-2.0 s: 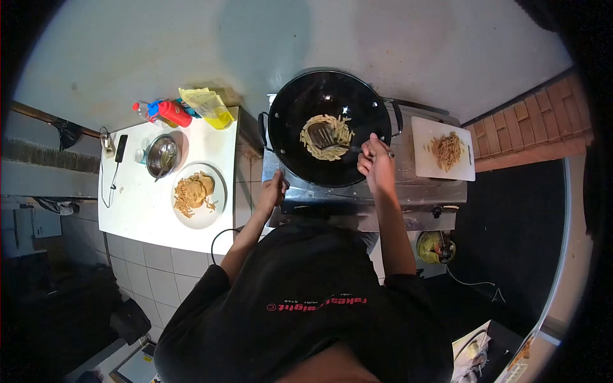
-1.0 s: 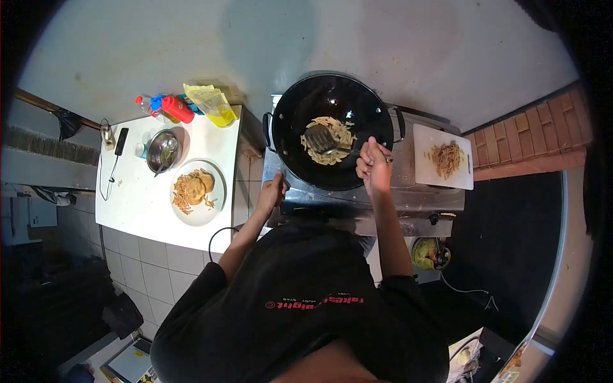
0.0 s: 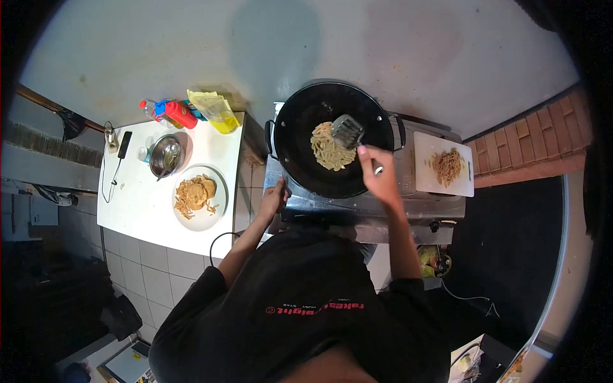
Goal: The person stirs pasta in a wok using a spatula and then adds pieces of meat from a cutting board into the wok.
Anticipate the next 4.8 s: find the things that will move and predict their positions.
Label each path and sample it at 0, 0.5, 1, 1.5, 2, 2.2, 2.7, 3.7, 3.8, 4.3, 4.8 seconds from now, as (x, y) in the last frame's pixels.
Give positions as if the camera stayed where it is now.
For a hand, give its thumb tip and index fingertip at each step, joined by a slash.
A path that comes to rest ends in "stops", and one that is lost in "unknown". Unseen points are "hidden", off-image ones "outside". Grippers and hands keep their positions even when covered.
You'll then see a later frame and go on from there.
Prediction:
slotted metal spatula: (356, 143) (357, 143) (351, 138) (372, 134) (367, 123) (354, 109) (343, 103) (347, 124) (341, 132) (337, 167) (348, 152)
right hand: (361, 148)/(364, 160) (361, 155)/(368, 160) (353, 151)/(359, 156) (359, 107)/(378, 121) (359, 100)/(383, 115) (356, 109)/(371, 113) (352, 107)/(354, 96) (356, 117)/(358, 114) (352, 128)/(353, 126) (357, 206)/(348, 188) (358, 172)/(362, 167)

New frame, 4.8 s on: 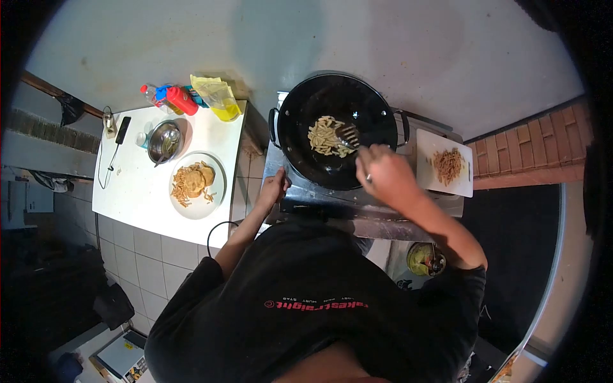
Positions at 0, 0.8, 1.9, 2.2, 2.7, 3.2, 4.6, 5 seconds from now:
slotted metal spatula: (354, 144) (355, 129) (331, 156) (359, 131) (367, 131) (340, 139) (380, 136) (367, 136)
right hand: (363, 164)/(368, 160) (372, 116)/(365, 120) (343, 194)/(337, 180) (371, 133)/(374, 134) (385, 109)/(387, 115) (355, 156)/(353, 143) (392, 123)/(396, 123) (384, 115)/(388, 124)

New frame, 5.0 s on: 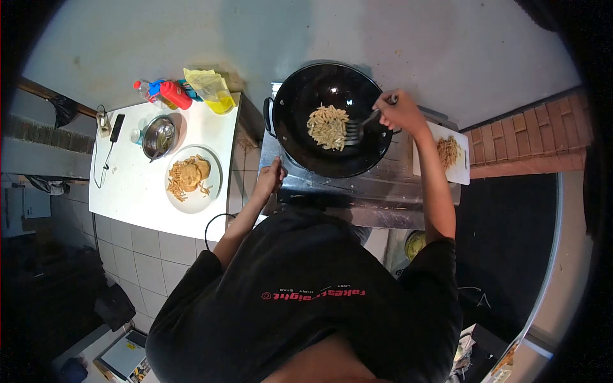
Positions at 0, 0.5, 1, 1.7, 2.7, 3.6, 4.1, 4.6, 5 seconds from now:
slotted metal spatula: (363, 124) (353, 107) (351, 103) (341, 141) (320, 139) (373, 110) (337, 121) (345, 139) (333, 139)
right hand: (380, 102)/(384, 111) (369, 114)/(366, 107) (369, 91)/(363, 95) (354, 175)/(348, 159) (331, 153)/(332, 145) (384, 97)/(387, 101) (359, 123)/(353, 120) (351, 176)/(350, 159) (340, 169)/(338, 157)

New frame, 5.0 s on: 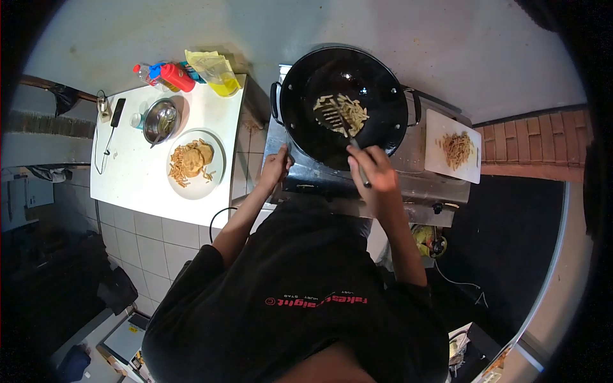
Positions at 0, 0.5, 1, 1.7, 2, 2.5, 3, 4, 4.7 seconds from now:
slotted metal spatula: (347, 132) (372, 132) (387, 104) (383, 99) (385, 121) (375, 132) (379, 150) (403, 121) (382, 117)
left hand: (284, 145)/(285, 169) (285, 145)/(286, 168) (286, 143)/(288, 168) (282, 204)/(285, 194) (296, 239)/(301, 239) (277, 247)/(279, 250) (281, 245)/(283, 247) (313, 201)/(299, 191) (291, 159)/(299, 175)
right hand: (352, 165)/(351, 152) (405, 123)/(403, 137) (413, 114)/(412, 111) (423, 115)/(412, 119) (432, 129)/(420, 131) (426, 145)/(417, 144) (430, 150)/(417, 151) (394, 89)/(396, 81) (392, 109)/(394, 98)

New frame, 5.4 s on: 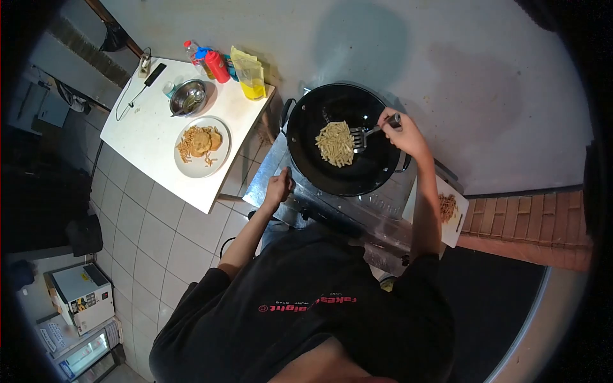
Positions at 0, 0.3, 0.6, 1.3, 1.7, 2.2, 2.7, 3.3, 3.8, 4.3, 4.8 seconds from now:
slotted metal spatula: (367, 133) (355, 150) (349, 170) (345, 169) (389, 148) (376, 128) (353, 160) (386, 165) (356, 169) (340, 148) (386, 127)
right hand: (382, 123)/(385, 123) (365, 160)/(366, 156) (348, 207)/(346, 197) (344, 200)/(342, 190) (402, 137)/(405, 136) (389, 113)/(391, 112) (363, 183)/(361, 174) (393, 179)/(396, 174) (361, 189)/(363, 181) (345, 162)/(347, 156) (395, 124)/(398, 124)

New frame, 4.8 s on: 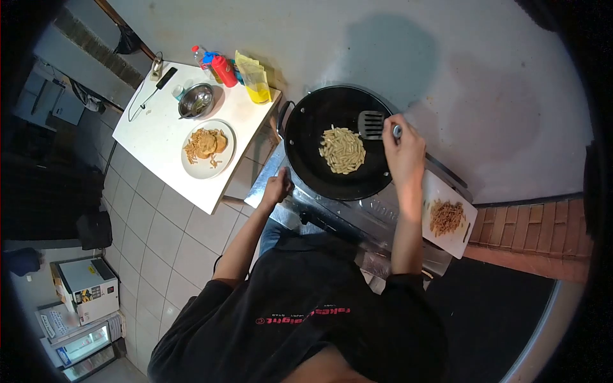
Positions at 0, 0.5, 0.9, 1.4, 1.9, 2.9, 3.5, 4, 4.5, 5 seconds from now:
slotted metal spatula: (378, 126) (357, 137) (378, 135) (362, 140) (337, 168) (364, 180) (377, 148) (368, 141) (343, 161) (343, 175)
right hand: (388, 123)/(392, 123) (370, 130)/(373, 131) (389, 130)/(392, 127) (380, 125)/(377, 129) (346, 209)/(337, 193) (371, 216)/(369, 204) (384, 154)/(386, 148) (386, 125)/(386, 130) (346, 190)/(344, 181) (350, 219)/(340, 207)

